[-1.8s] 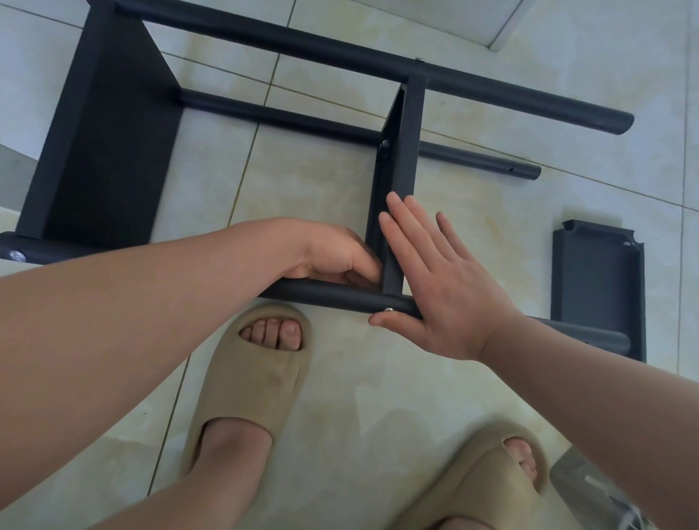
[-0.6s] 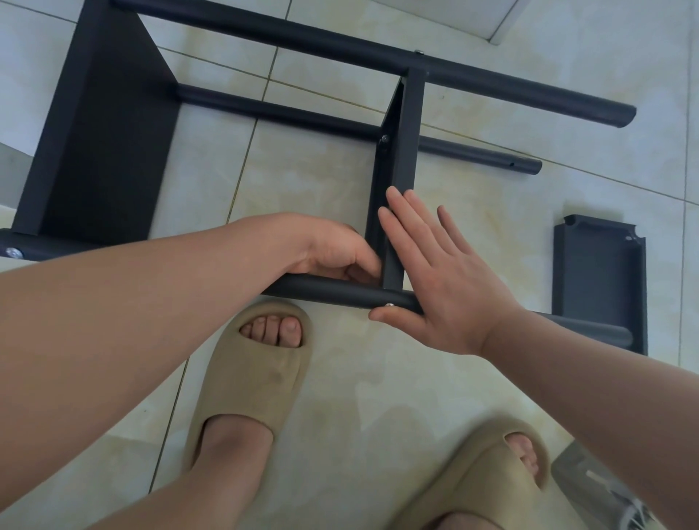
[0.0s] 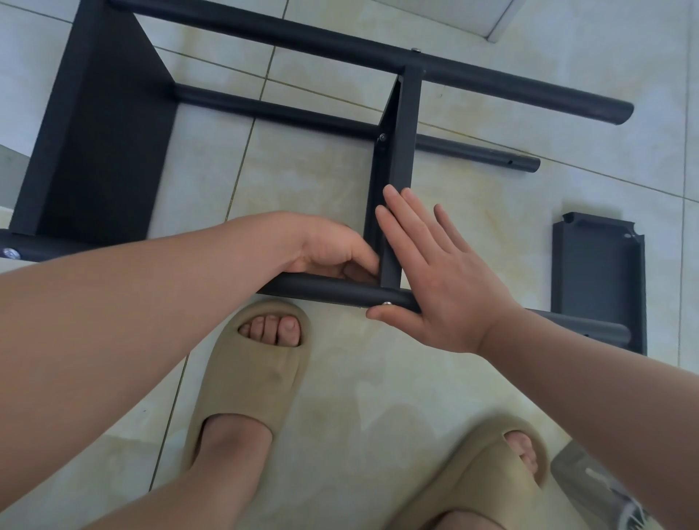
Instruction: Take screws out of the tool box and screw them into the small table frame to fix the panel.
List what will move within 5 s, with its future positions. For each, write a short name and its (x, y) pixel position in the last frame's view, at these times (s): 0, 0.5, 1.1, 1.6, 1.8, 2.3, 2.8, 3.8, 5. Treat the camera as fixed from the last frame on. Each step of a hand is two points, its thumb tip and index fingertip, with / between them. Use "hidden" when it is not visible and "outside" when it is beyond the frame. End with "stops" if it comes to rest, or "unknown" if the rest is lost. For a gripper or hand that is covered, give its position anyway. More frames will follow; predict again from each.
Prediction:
left hand: (379, 284)/(390, 295) (372, 283)/(381, 283) (373, 283)/(382, 283) (370, 283)/(378, 282) (374, 284)/(384, 287) (372, 281)/(382, 284) (369, 279)/(383, 279) (369, 279)/(376, 282) (376, 277)/(384, 288)

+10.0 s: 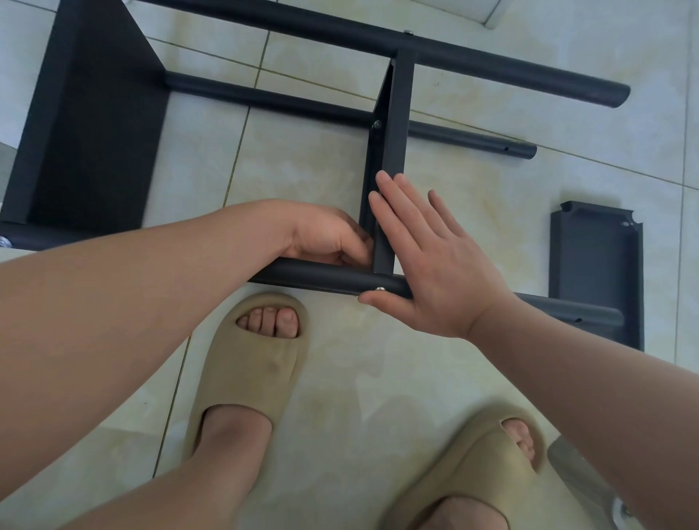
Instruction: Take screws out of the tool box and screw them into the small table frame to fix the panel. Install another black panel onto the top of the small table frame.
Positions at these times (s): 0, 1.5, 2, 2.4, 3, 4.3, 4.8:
black small table frame: (383, 158) (383, 158) (384, 159) (384, 159) (376, 171) (416, 106) outside
left hand: (367, 270)/(376, 277) (365, 270)/(383, 271) (366, 270)/(378, 273) (367, 271)/(381, 273) (348, 183)/(367, 185) unknown
right hand: (358, 285)/(382, 191) (359, 285)/(382, 191) (358, 286)/(382, 191) (358, 286)/(381, 192) (373, 307)/(398, 199) outside unknown

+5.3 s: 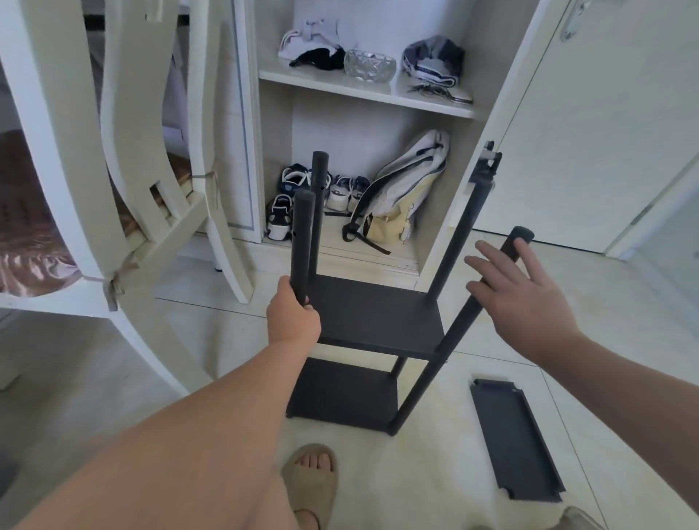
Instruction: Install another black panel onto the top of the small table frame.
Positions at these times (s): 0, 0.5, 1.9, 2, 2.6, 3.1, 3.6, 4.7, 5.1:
black panel with notched corners: (514, 439) (514, 439) (514, 439) (514, 439) (514, 439) (514, 437) (566, 468) (478, 50) (438, 135)
left hand: (300, 307)/(300, 289) (302, 312)/(292, 302) (472, 420)/(441, 414) (494, 435)/(463, 429) (521, 485)/(490, 463) (508, 463)/(497, 454) (525, 463)/(530, 469) outside (334, 109)/(344, 114)
right hand: (506, 290)/(489, 288) (476, 294)/(510, 272) (544, 406)/(558, 382) (558, 420)/(572, 395) (551, 460)/(557, 439) (543, 449)/(553, 444) (613, 474)/(612, 481) outside (569, 157)/(564, 154)

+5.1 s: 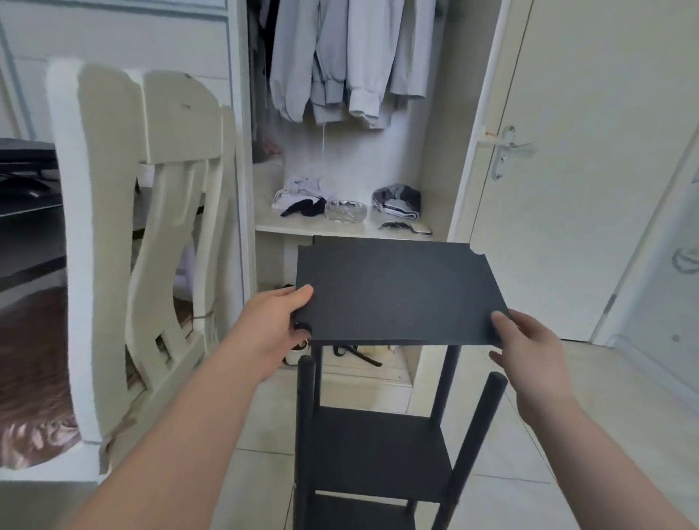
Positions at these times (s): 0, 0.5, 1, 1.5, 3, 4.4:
black panel with notched corners: (395, 292) (394, 325) (396, 341) (397, 341) (405, 337) (401, 344)
left hand: (310, 292)/(319, 292) (313, 310)/(310, 318) (315, 329)/(315, 335) (318, 329)/(322, 336) (320, 323)/(323, 329) (320, 335)/(318, 340)
right hand: (492, 313)/(487, 312) (479, 334)/(474, 345) (485, 347)/(484, 355) (485, 350)/(483, 358) (497, 352)/(491, 351) (480, 354)/(480, 358)

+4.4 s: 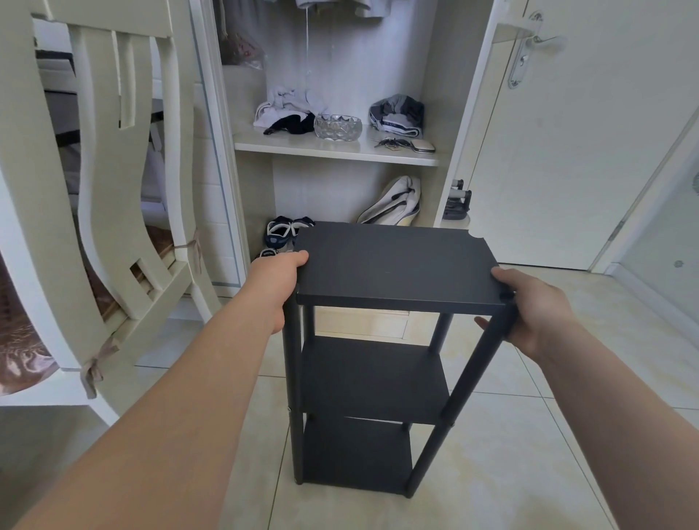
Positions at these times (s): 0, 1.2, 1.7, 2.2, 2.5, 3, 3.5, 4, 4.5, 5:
black small table frame: (369, 378) (370, 382) (363, 382) (369, 402) (369, 402) (363, 384) stops
black panel with notched corners: (398, 264) (401, 266) (389, 266) (379, 267) (382, 266) (381, 263) (379, 265) (378, 264) (379, 265) (391, 265)
left hand: (306, 255)/(305, 261) (306, 255)/(291, 260) (328, 269)/(294, 267) (408, 304)/(408, 326) (384, 300)/(386, 322) (356, 284)/(357, 294) (355, 286)/(348, 291) (356, 289)/(342, 292) (357, 288)/(339, 292) (355, 274)/(343, 277)
right hand: (486, 271)/(485, 276) (489, 282)/(490, 291) (473, 293)/(469, 302) (477, 259)/(482, 295) (461, 281)/(448, 289) (443, 287)/(439, 302) (442, 293)/(435, 298) (441, 295)/(435, 298) (440, 296)/(436, 298) (439, 306)/(435, 309)

